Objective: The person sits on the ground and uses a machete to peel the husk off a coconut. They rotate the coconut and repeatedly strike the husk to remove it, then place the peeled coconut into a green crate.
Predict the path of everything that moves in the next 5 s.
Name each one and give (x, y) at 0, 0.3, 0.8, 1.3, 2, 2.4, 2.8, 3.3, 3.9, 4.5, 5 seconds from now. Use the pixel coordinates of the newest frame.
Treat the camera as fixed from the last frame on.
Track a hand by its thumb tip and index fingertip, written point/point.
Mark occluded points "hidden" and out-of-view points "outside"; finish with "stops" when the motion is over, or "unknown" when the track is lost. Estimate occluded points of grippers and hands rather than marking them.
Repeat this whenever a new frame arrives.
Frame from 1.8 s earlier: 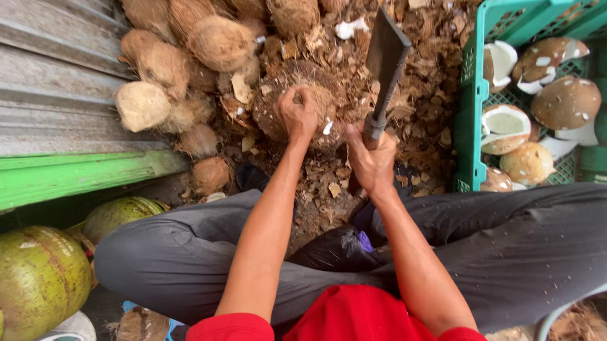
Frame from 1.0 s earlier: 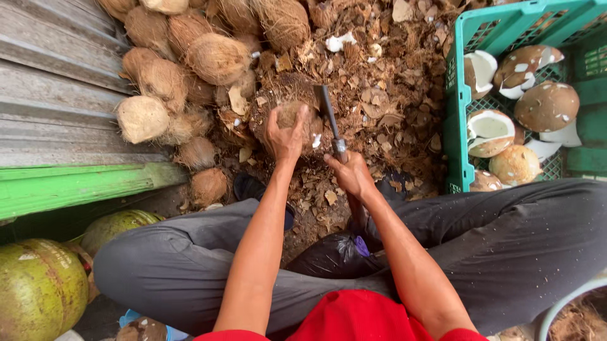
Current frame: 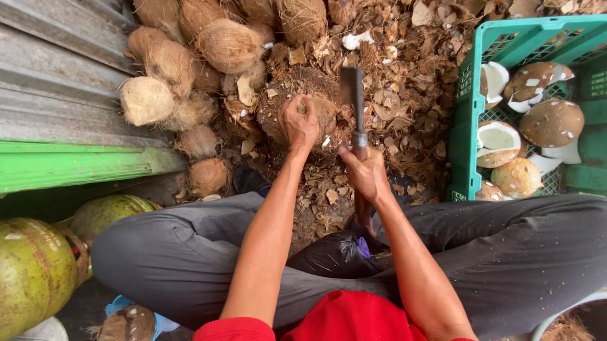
machete with wooden handle: (360, 126) (348, 137) (347, 137) (352, 127) (341, 142) (342, 134) (348, 137) (348, 136) (366, 135) (363, 130) (372, 121)
left hand: (308, 96)/(309, 99) (309, 96)/(307, 100) (298, 104)/(298, 101) (309, 109)/(296, 102) (301, 101)/(295, 102) (303, 100)/(295, 103) (300, 104)/(295, 105) (299, 101)/(299, 106) (303, 105)/(305, 97) (310, 106)/(294, 102) (299, 97)/(299, 101)
right hand: (343, 149)/(349, 162) (341, 153)/(345, 166) (335, 160)/(345, 171) (338, 153)/(351, 167) (336, 157)/(341, 168) (334, 156)/(339, 170) (337, 156)/(345, 168) (335, 159)/(346, 173) (338, 160)/(344, 172) (352, 153)/(358, 162) (351, 148)/(356, 167)

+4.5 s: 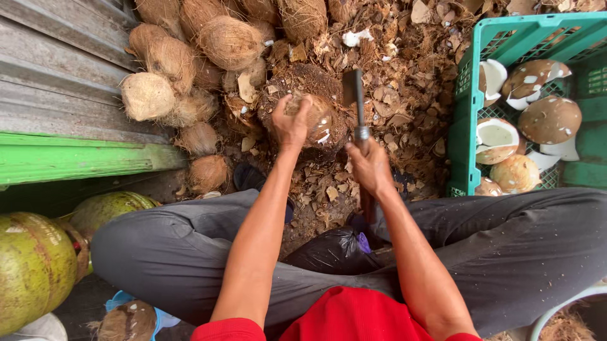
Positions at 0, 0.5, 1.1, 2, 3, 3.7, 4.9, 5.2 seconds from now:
machete with wooden handle: (361, 122) (370, 112) (340, 134) (377, 118) (341, 140) (374, 112) (349, 130) (344, 135)
left hand: (309, 99)/(294, 95) (299, 91)/(299, 96) (298, 92)/(298, 100) (300, 98)/(297, 102) (300, 97)/(298, 98) (301, 92)/(301, 96) (292, 95)/(291, 97) (308, 108)/(297, 97)
right hand: (351, 145)/(357, 154) (350, 140)/(355, 158) (338, 145)/(344, 158) (347, 139)/(351, 156) (332, 154)/(346, 166) (349, 141)/(354, 156) (336, 156)/(344, 166) (332, 158)/(343, 166)

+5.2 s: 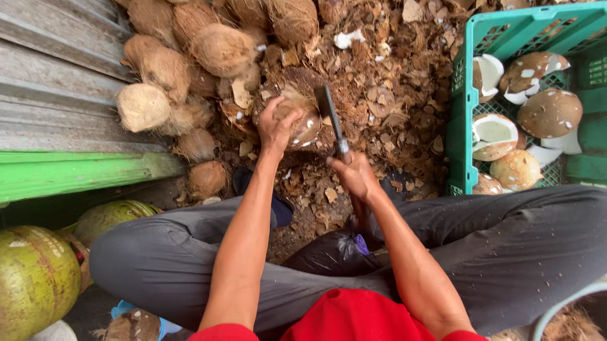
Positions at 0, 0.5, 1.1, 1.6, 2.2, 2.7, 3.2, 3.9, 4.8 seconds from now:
machete with wooden handle: (340, 135) (350, 124) (356, 120) (359, 118) (360, 111) (354, 111) (350, 119) (331, 151) (353, 113)
partly peeled brown coconut: (293, 121) (300, 117) (300, 115) (297, 118) (298, 116) (292, 117) (290, 120) (281, 119) (294, 116)
left hand: (302, 110)/(291, 98) (299, 89)/(296, 93) (299, 90)/(300, 98) (304, 105)/(292, 100) (298, 101)/(286, 98) (285, 104)/(275, 101) (281, 113)/(267, 106) (271, 99)/(268, 100) (287, 89)/(287, 96)
right hand: (328, 159)/(339, 167) (335, 145)/(345, 158) (338, 142)/(341, 153) (345, 137)/(352, 138) (342, 136)/(345, 146) (340, 139)/(349, 152) (334, 145)/(340, 159) (329, 170)/(337, 169) (343, 140)/(351, 150)

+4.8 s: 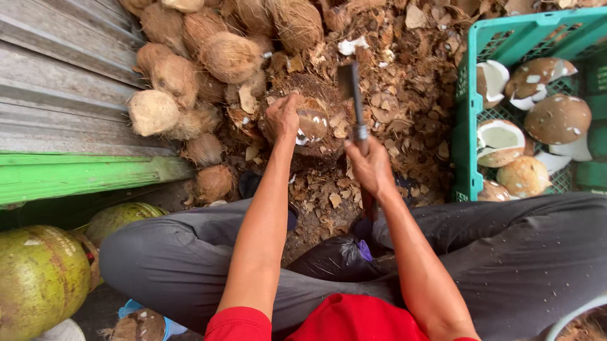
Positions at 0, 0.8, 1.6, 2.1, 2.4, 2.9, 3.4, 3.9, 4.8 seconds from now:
machete with wooden handle: (359, 119) (340, 124) (336, 139) (336, 134) (363, 114) (336, 133) (356, 118) (368, 116) (344, 123)
left hand: (295, 95)/(294, 102) (285, 91)/(281, 110) (286, 96)/(292, 106) (298, 106)/(295, 105) (297, 94)/(301, 105) (295, 92)/(302, 101) (300, 91)/(303, 100) (300, 89)/(304, 97) (302, 94)/(306, 102)
right hand: (350, 146)/(357, 156) (331, 145)/(338, 157) (325, 158)/(336, 168) (328, 157)/(343, 167) (342, 141)/(350, 158) (331, 145)/(340, 161) (340, 142)/(349, 155) (343, 137)/(348, 153) (332, 149)/(343, 162)

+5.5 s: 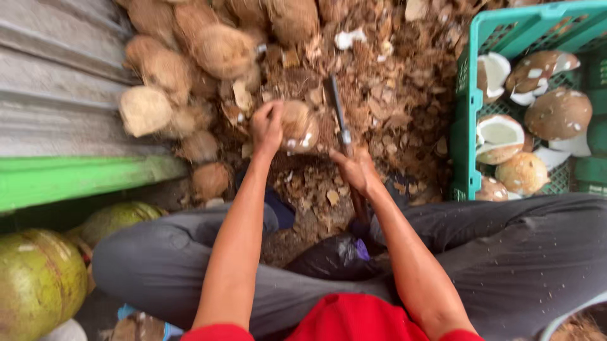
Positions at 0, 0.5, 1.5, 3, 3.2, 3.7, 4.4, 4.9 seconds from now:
machete with wooden handle: (343, 127) (340, 132) (355, 133) (340, 134) (330, 133) (329, 139) (325, 135) (343, 122)
left hand: (279, 104)/(282, 103) (307, 118)/(289, 105) (294, 106)/(291, 101) (288, 100)/(277, 101) (285, 101)/(280, 105) (283, 101)/(281, 106) (275, 98)/(282, 110) (271, 99)/(277, 104)
right hand: (334, 157)/(340, 167) (333, 158)/(346, 172) (337, 151)/(343, 165) (325, 153)/(336, 167) (325, 158)/(337, 168) (320, 162)/(330, 172) (321, 154)/(324, 165) (336, 153)/(338, 161)

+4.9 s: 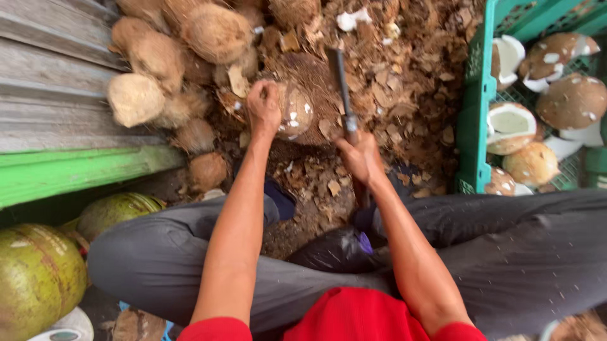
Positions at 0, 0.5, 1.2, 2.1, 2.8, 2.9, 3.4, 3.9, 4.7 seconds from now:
machete with wooden handle: (348, 111) (338, 115) (342, 122) (335, 118) (368, 99) (368, 111) (349, 108) (345, 117) (340, 125)
left hand: (272, 85)/(278, 91) (285, 79)/(289, 92) (282, 81)/(287, 91) (281, 78)/(284, 92) (283, 78)/(289, 92) (283, 79)/(289, 90) (277, 79)/(269, 90) (277, 86)/(277, 97) (280, 95)/(278, 97)
right hand: (340, 143)/(343, 151) (329, 144)/(335, 156) (332, 143)/(346, 156) (328, 146)/(338, 161) (337, 132)/(345, 148) (332, 135)/(337, 150) (334, 139)/(345, 153) (331, 142)/(341, 157) (324, 153)/(336, 158)

